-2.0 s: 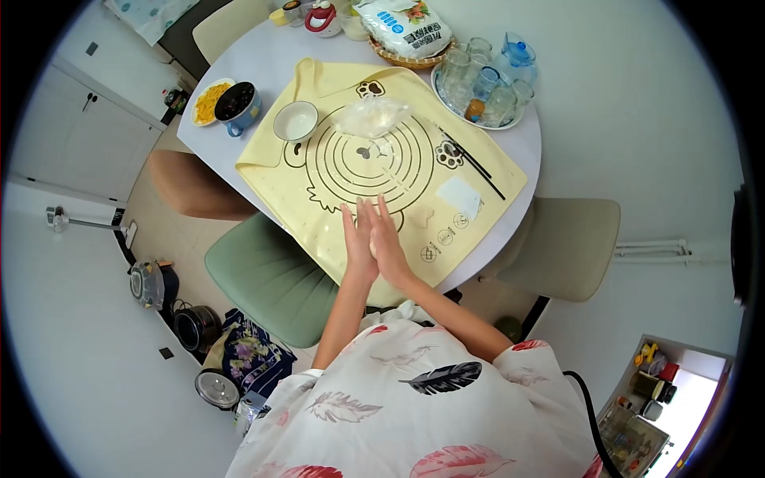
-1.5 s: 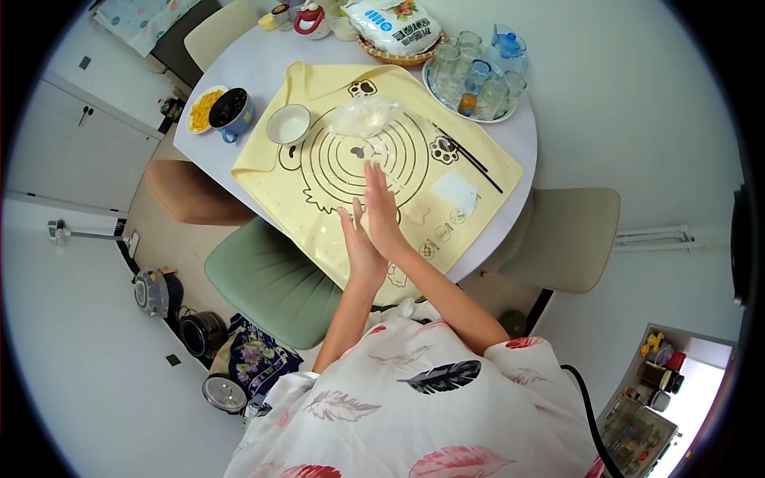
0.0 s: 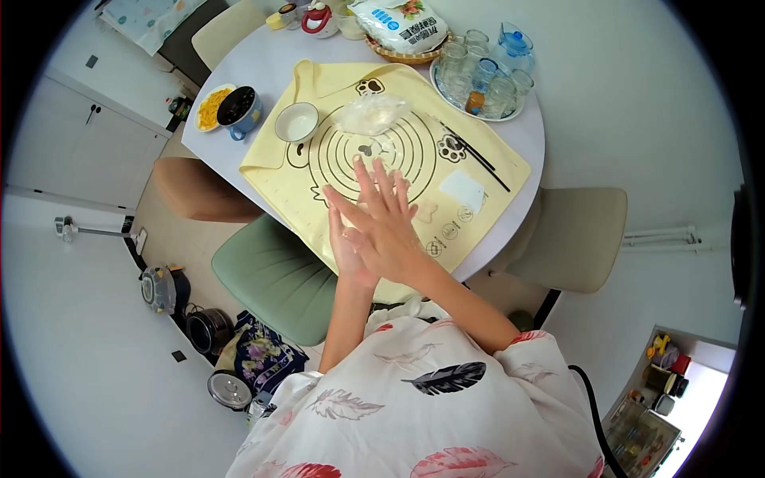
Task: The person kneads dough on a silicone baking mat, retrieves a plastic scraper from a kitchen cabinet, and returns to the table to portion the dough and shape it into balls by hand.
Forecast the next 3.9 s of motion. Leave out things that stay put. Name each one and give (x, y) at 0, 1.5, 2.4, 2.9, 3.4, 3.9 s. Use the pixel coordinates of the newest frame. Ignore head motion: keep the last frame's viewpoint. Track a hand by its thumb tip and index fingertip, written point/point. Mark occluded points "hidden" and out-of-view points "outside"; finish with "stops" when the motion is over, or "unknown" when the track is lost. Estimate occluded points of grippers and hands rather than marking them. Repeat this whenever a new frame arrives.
left hand: (320, 206)/(366, 172) (309, 222)/(338, 175) (356, 216)/(397, 186) (336, 209)/(378, 182) (321, 215)/(366, 184) (360, 208)/(409, 196)
right hand: (344, 230)/(331, 188) (351, 250)/(344, 181) (324, 304)/(296, 239) (341, 333)/(316, 265) (347, 264)/(333, 209) (335, 254)/(335, 180)

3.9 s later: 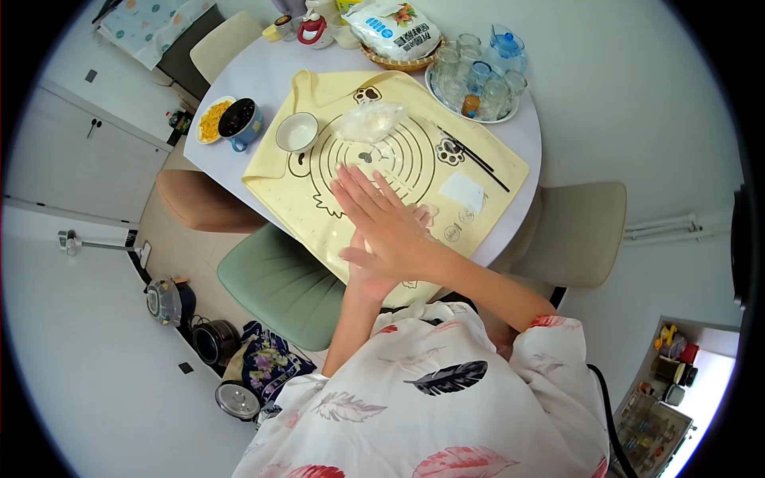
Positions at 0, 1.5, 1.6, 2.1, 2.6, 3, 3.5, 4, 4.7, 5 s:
pale dough ball: hidden (420, 220) (421, 223) hidden hidden hidden (393, 241) hidden hidden hidden
left hand: (362, 211)/(410, 198) (359, 215)/(413, 200) (370, 213)/(419, 202) (353, 225)/(399, 198) (341, 223)/(394, 208) (370, 212)/(418, 209) (334, 213)/(389, 198) (361, 213)/(402, 198) (347, 226)/(392, 211) (374, 211)/(416, 208)
right hand: (339, 255)/(338, 184) (421, 180)/(436, 142) (431, 178)/(443, 144) (335, 275)/(325, 222) (374, 250)/(374, 199) (338, 303)/(324, 245) (390, 240)/(387, 195) (351, 228)/(363, 175) (345, 256)/(345, 195) (328, 319)/(312, 263)

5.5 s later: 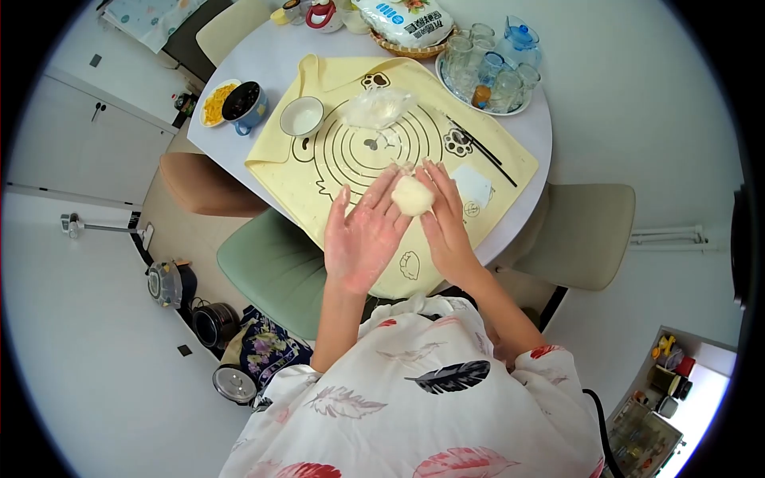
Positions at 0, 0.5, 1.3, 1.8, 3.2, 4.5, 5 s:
pale dough ball: (412, 196) (437, 213) (370, 223) hidden (405, 248) stops
white plastic dough scraper: (472, 185) (472, 185) (472, 185) (472, 185) (472, 185) (461, 179) (417, 230)
left hand: (342, 184)/(395, 169) (313, 240)/(333, 193) (348, 207)/(361, 203) (396, 205)/(392, 182) (334, 250)/(334, 238) (387, 245)/(381, 230) (350, 240)/(351, 231)
right hand: (417, 215)/(419, 172) (457, 169)/(441, 187) (421, 224)/(416, 209) (413, 191)/(405, 173) (401, 245)/(389, 208) (456, 183)/(467, 161) (422, 217)/(420, 207)

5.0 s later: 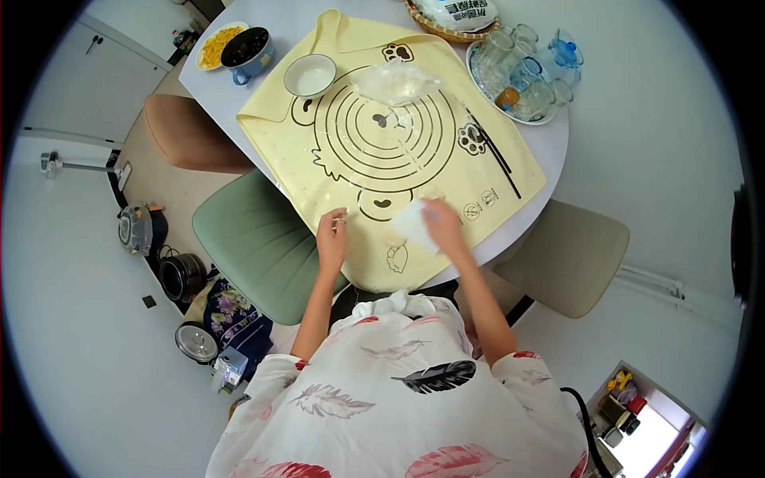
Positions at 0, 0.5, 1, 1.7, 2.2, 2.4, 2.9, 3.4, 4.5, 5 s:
pale dough ball: (393, 235) hidden hidden (388, 250) hidden hidden hidden (400, 246) (360, 234) (384, 230)
white plastic dough scraper: (414, 225) (409, 234) (387, 230) (393, 257) (396, 262) (404, 264) (411, 267) (401, 274) (476, 206) (473, 208)
left hand: (339, 221)/(342, 212) (333, 231)/(338, 223) (344, 232)/(350, 222) (371, 225)/(378, 223) (399, 257)/(404, 250) (403, 255)/(410, 240) (410, 255)/(421, 252) (410, 266)/(421, 241) (353, 206)/(392, 196) (365, 213)/(386, 206)
right hand: (422, 213)/(421, 201) (370, 212)/(377, 185) (387, 195)/(390, 182) (413, 265)/(409, 259) (414, 262)/(403, 250) (417, 260)/(413, 252) (424, 258)/(424, 253) (428, 279)/(427, 283) (435, 241)/(445, 212) (369, 215)/(386, 188)

